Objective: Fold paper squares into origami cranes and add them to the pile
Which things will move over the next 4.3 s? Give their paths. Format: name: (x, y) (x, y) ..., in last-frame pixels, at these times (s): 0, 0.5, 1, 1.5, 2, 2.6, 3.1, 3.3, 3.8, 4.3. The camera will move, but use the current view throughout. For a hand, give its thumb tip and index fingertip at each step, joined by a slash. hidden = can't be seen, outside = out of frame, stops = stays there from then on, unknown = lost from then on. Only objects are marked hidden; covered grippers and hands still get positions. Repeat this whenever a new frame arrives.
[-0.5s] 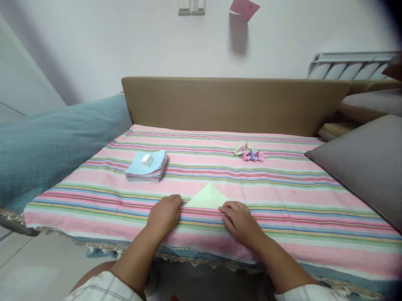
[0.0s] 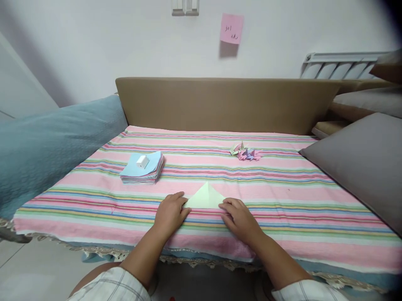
light green paper square: (206, 198) (209, 199) (210, 209) (210, 211) (214, 207) (212, 206) (210, 202) stops
left hand: (188, 209)/(188, 202) (189, 210)/(187, 209) (192, 217)/(196, 212) (192, 217)/(196, 212) (191, 220)/(196, 221) (193, 219)/(201, 211) (198, 209)/(191, 215) (196, 206)/(189, 214) (194, 207)/(188, 211) (207, 216)/(213, 211)
right hand: (224, 215)/(218, 206) (228, 208)/(225, 194) (231, 212)/(222, 211) (228, 220)/(218, 221) (232, 214)/(222, 208) (236, 217)/(224, 209) (226, 207)/(231, 216) (226, 204)/(231, 213) stops

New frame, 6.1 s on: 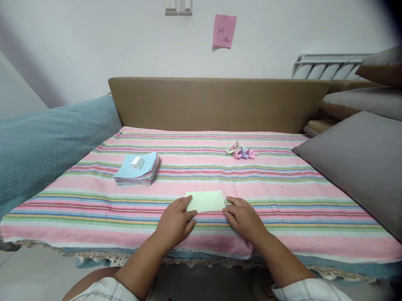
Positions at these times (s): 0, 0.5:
left hand: (194, 220)/(198, 213) (187, 212)/(184, 213)

